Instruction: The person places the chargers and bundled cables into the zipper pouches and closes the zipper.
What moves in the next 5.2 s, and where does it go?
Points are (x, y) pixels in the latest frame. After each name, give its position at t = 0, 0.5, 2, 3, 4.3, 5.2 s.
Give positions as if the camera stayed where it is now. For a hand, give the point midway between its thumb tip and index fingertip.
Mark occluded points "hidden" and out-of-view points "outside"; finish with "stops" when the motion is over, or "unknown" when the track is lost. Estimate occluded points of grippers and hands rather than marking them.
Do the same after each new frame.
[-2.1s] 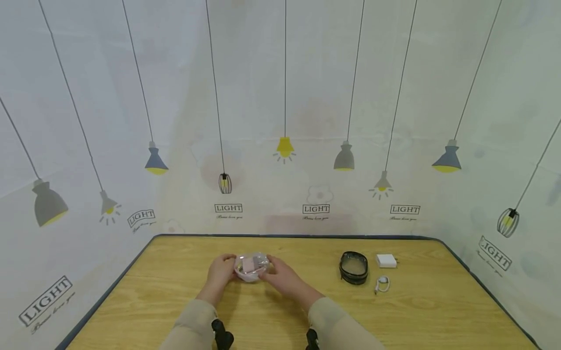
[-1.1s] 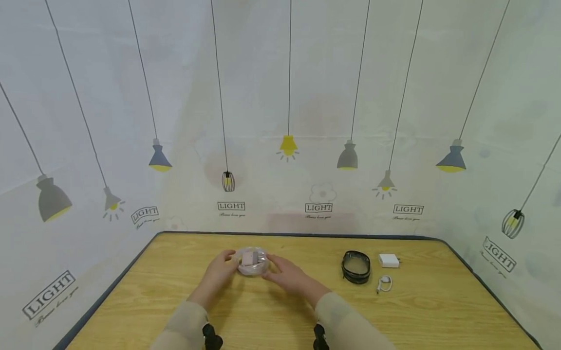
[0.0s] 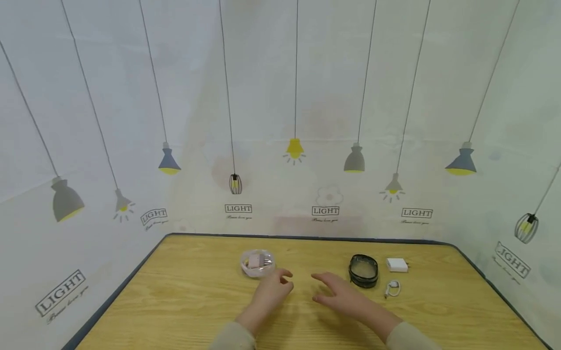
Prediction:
clear black-rimmed zipper pouch: (364, 270) (364, 270) (364, 270) (358, 279) (354, 285) (351, 286)
left hand: (293, 275) (322, 283) (352, 267) (352, 273) (346, 276) (331, 266)
right hand: (310, 279) (342, 283) (369, 266) (365, 280) (363, 290) (355, 285)

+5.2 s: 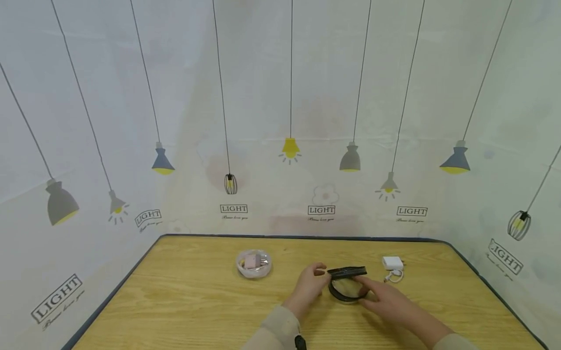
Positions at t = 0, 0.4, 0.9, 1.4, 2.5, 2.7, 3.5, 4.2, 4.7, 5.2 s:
coiled white cable: (394, 276) (394, 276) (394, 276) (394, 276) (394, 276) (394, 274) (390, 277) (387, 276) (384, 280) (381, 284)
left hand: (327, 266) (329, 274) stops
right hand: (351, 284) (348, 281) (348, 280) (353, 279) (388, 270) (390, 270) (391, 271) (390, 272) (388, 274) (383, 277)

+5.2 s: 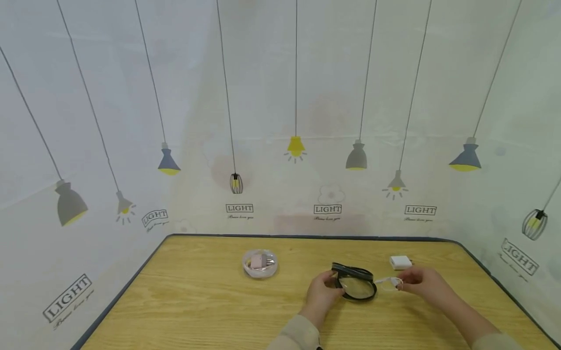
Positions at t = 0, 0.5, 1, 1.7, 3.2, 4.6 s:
coiled white cable: (389, 284) (366, 289) (358, 292) (356, 289) (354, 282) (354, 282)
right hand: (392, 277) (371, 282) (362, 285) (360, 278) (359, 273) (388, 263)

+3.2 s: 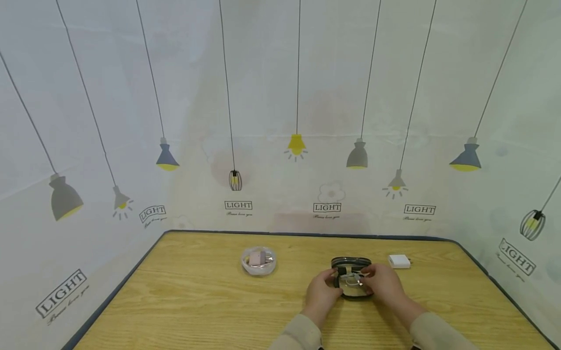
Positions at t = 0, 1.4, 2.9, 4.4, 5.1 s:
white wall charger: (399, 261) (399, 261) (398, 260) (391, 276) (381, 287)
right hand: (358, 272) (387, 262) (394, 257) (388, 269) (379, 282)

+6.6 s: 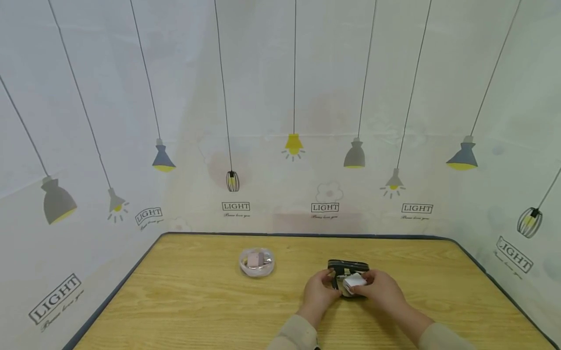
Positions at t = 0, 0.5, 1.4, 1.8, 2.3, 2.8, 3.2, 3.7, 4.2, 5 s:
clear black-rimmed zipper pouch: (349, 279) (349, 279) (349, 281) (351, 282) (351, 282) (351, 281) (352, 282) (355, 284) (353, 294) (353, 301)
white wall charger: (355, 282) (353, 283) (350, 283) (350, 283) (350, 283) (350, 283) (350, 283) (352, 283) (352, 293) (352, 300)
right hand: (354, 278) (352, 280) (357, 278) (365, 266) (347, 261) (348, 266) (350, 268) (353, 275) (352, 283) (350, 285)

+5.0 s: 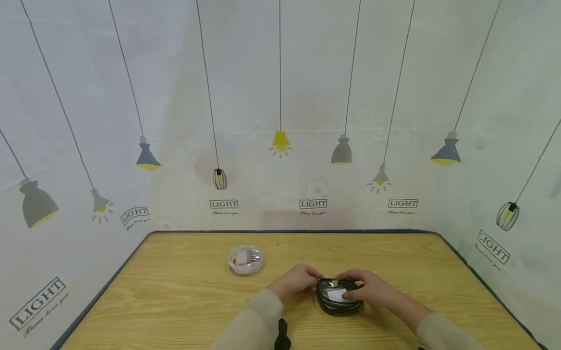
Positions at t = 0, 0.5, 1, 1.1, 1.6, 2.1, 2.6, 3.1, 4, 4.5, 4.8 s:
clear black-rimmed zipper pouch: (339, 296) (339, 296) (339, 296) (338, 296) (338, 297) (338, 297) (337, 298) (336, 297) (319, 288) stops
white wall charger: (337, 295) (337, 296) (337, 296) (337, 296) (337, 297) (337, 298) (336, 298) (335, 297) (318, 288) stops
left hand: (319, 278) (318, 282) (318, 281) (318, 281) (316, 279) (315, 282) (311, 286) (309, 289) (294, 283) stops
right hand: (336, 281) (334, 285) (333, 288) (334, 289) (336, 293) (335, 295) (335, 295) (332, 295) (315, 286) (318, 288) (319, 289)

